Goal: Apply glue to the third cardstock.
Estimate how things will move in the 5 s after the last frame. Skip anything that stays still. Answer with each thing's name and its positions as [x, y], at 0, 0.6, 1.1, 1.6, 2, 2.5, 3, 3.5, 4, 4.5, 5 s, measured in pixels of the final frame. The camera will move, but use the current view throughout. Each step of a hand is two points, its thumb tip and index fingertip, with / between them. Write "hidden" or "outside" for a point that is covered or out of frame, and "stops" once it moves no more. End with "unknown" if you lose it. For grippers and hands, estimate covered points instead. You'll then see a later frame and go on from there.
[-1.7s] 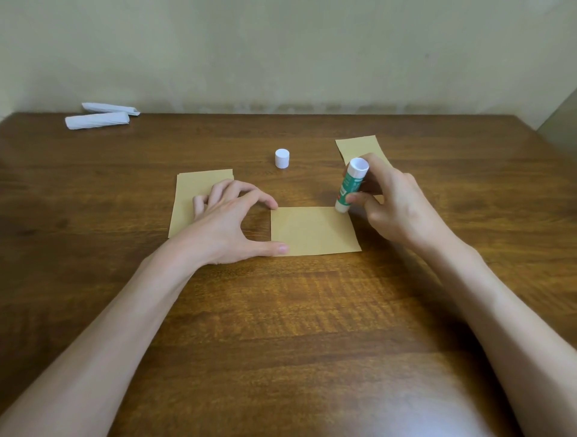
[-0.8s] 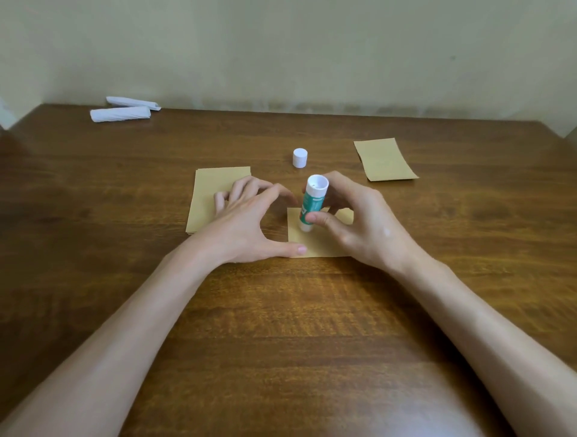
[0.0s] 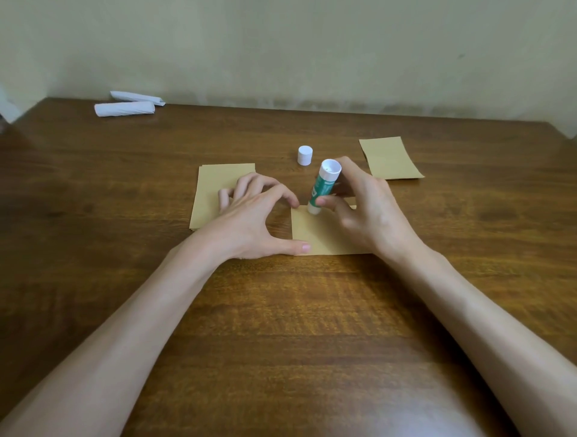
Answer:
green and white glue stick: [323, 187] [341, 178] [313, 204] [311, 195] [322, 185] [325, 203] [325, 196] [345, 168] [330, 202] [328, 198] [350, 176]
left hand: [311, 247]/[299, 207] [311, 247]/[303, 195] [312, 248]/[302, 203] [312, 247]/[300, 202] [311, 247]/[300, 203] [312, 247]/[305, 208] [310, 247]/[303, 211] [311, 248]/[304, 212] [309, 249]/[306, 209] [309, 249]/[308, 213] [309, 249]/[310, 215]
right hand: [319, 197]/[326, 179] [330, 190]/[336, 175] [307, 219]/[312, 202] [310, 209]/[315, 196] [320, 193]/[328, 181] [314, 219]/[325, 199] [318, 209]/[326, 196] [336, 177]/[348, 168] [322, 216]/[327, 204] [318, 214]/[330, 199] [337, 185]/[348, 173]

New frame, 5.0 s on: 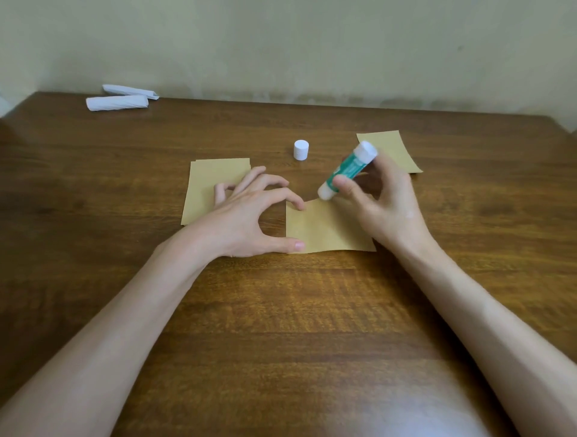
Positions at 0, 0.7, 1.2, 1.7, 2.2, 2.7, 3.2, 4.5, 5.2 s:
green and white glue stick: [347, 170] [331, 197] [338, 185] [367, 162] [328, 183] [347, 178] [366, 176] [337, 186] [368, 183]
left hand: [305, 245]/[307, 210] [304, 244]/[304, 208] [305, 244]/[303, 208] [305, 244]/[301, 207] [305, 239]/[301, 202] [303, 240]/[299, 199] [304, 240]/[298, 199] [304, 241]/[301, 203] [306, 243]/[301, 204]
right hand: [334, 179]/[345, 168] [327, 212]/[330, 198] [331, 200]/[341, 188] [355, 166]/[365, 159] [321, 196]/[330, 179] [343, 190]/[351, 176] [360, 188]/[371, 174] [328, 194]/[340, 184] [361, 192]/[369, 179]

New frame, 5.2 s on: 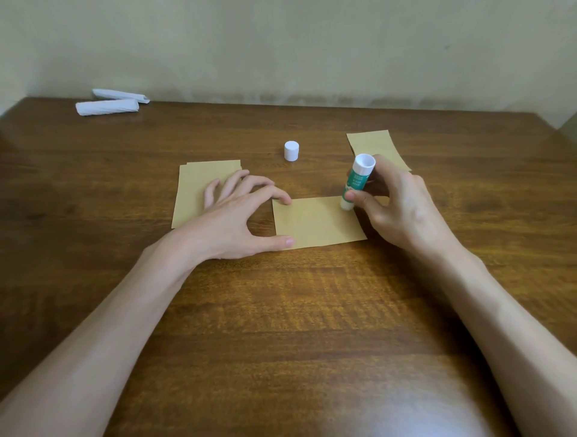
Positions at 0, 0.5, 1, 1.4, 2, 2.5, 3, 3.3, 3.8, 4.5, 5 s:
green and white glue stick: [356, 182] [383, 159] [319, 186] [326, 186] [354, 183] [382, 153] [315, 186] [301, 190] [296, 191] [295, 193] [308, 190]
tan cardstock sheet: [317, 222] [317, 221] [316, 221] [315, 220] [317, 218] [320, 213] [316, 220] [312, 223] [308, 224] [306, 225] [313, 222]
left hand: [296, 243]/[291, 204] [296, 241]/[291, 204] [298, 236]/[290, 200] [297, 238]/[289, 203] [297, 238]/[290, 204] [297, 239]/[290, 205] [302, 234]/[292, 200] stops
right hand: [350, 192]/[358, 178] [372, 165]/[380, 154] [317, 197]/[315, 176] [318, 197]/[328, 182] [350, 194]/[357, 181] [371, 164]/[378, 146] [310, 196]/[308, 176] [299, 200]/[302, 175] [286, 201]/[299, 174] [287, 204]/[291, 174] [305, 200]/[309, 180]

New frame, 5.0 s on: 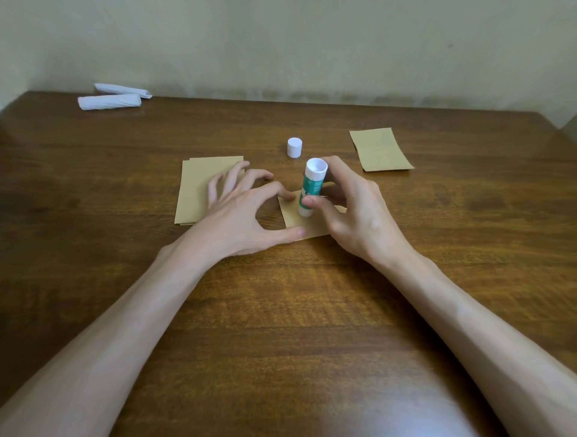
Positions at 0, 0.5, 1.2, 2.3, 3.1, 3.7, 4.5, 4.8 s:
green and white glue stick: [312, 187] [324, 185] [345, 182] [366, 178] [385, 158] [355, 167] [321, 176] [323, 177]
tan cardstock sheet: [316, 219] [320, 217] [322, 212] [323, 210] [316, 228] [323, 233] stops
left hand: [306, 232]/[292, 201] [306, 232]/[293, 200] [306, 232]/[293, 200] [306, 231]/[293, 201] [283, 228]/[309, 191] [304, 224]/[302, 195] [309, 234]/[307, 205] [308, 236]/[304, 195]
right hand: [309, 197]/[313, 176] [323, 194]/[325, 175] [345, 192]/[351, 177] [363, 187]/[366, 165] [377, 163]/[391, 146] [349, 174]/[357, 156] [314, 184]/[319, 169] [318, 184]/[327, 173]

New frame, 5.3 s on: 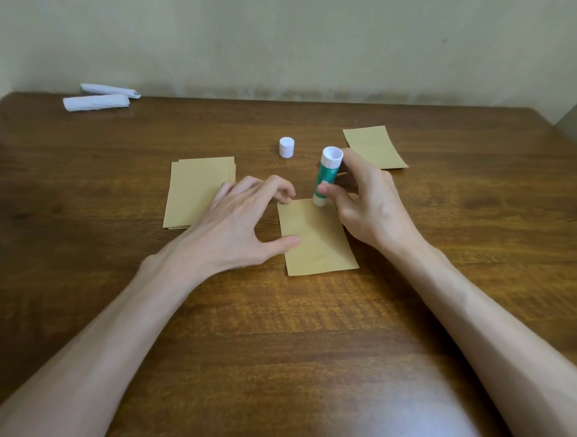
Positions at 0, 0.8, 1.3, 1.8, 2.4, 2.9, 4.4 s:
green and white glue stick: [326, 176] [374, 142] [311, 180] [320, 180] [348, 177] [332, 171] [331, 182]
left hand: [299, 237]/[293, 194] [299, 238]/[294, 194] [299, 237]/[294, 184] [299, 237]/[293, 187] [299, 239]/[295, 187] [297, 230]/[298, 172] [297, 229]/[289, 209]
right hand: [322, 183]/[328, 168] [365, 148]/[372, 133] [300, 189]/[310, 172] [315, 190]/[317, 176] [339, 186]/[342, 169] [322, 182]/[332, 156] [326, 192]/[331, 177]

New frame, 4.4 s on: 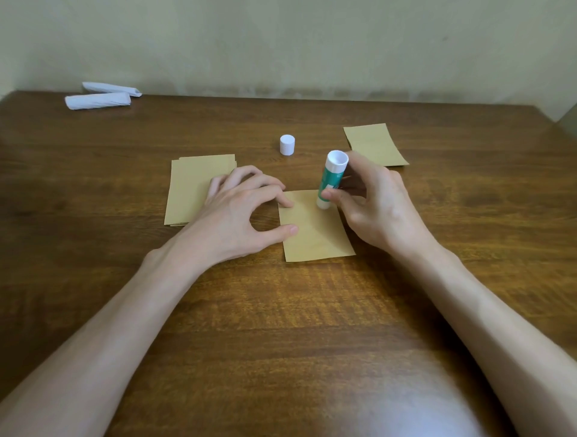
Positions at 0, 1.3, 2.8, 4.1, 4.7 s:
green and white glue stick: [331, 179] [322, 186] [355, 173] [330, 190] [346, 189]
right hand: [326, 189]/[331, 174] [318, 196]/[319, 183] [349, 182]/[349, 166] [327, 201]/[332, 190] [341, 201]/[344, 187]

